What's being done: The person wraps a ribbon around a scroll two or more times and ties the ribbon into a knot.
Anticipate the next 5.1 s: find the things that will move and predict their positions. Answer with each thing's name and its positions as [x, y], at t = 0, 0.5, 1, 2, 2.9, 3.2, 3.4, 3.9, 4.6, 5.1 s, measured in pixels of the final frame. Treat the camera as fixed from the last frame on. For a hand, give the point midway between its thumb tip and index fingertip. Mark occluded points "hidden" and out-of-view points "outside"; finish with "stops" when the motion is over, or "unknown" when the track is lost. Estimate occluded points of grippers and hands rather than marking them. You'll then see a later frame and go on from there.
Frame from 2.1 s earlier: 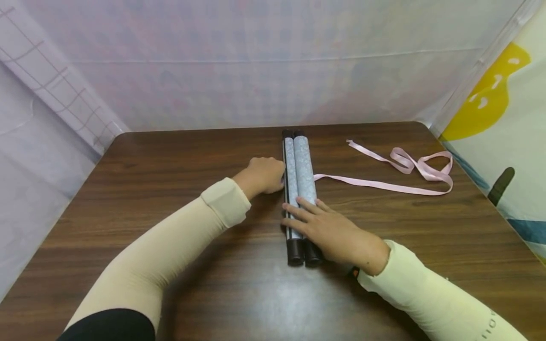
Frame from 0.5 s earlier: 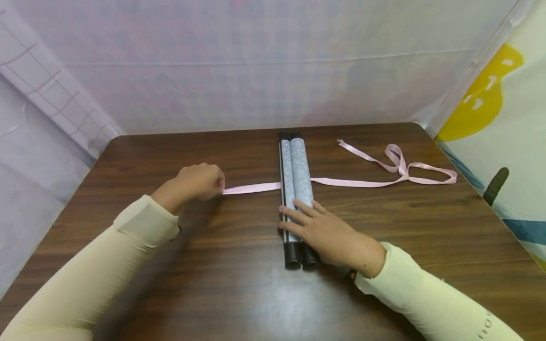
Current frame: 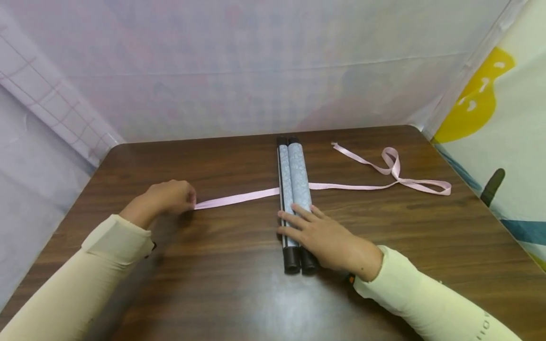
pink satin ribbon: [350, 188] [348, 186] [349, 188] [346, 185] [316, 181] [311, 183] [311, 184] [292, 188] [270, 193] [270, 193]
left hand: [192, 206] [190, 192] [271, 188] [265, 194] [208, 201] [191, 208] [179, 210] unknown
right hand: [296, 235] [297, 234] [296, 237] [296, 236] [296, 235] [296, 236] [297, 236] [297, 235] [297, 234] [322, 189]

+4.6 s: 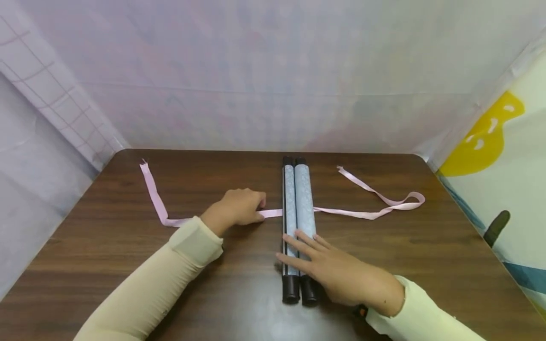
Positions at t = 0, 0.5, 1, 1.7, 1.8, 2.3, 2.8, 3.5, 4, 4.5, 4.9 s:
pink satin ribbon: [275, 213] [275, 214] [278, 211] [289, 206] [291, 204] [293, 196] [295, 190] [299, 197] stops
left hand: [261, 214] [261, 220] [263, 220] [288, 212] [289, 207] [292, 200] [293, 193] [296, 199] [294, 199] stops
right hand: [301, 259] [328, 214] [338, 217] [336, 226] stops

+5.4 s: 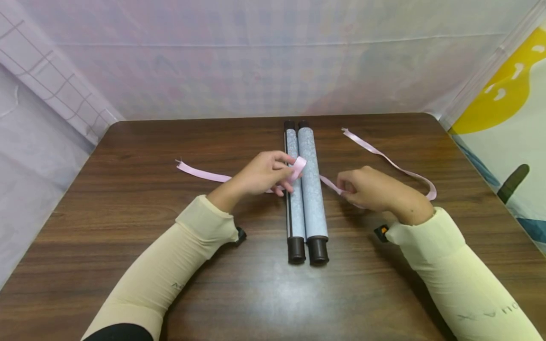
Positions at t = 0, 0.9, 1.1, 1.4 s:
right hand: [339, 194] [344, 219] [343, 212] [338, 200]

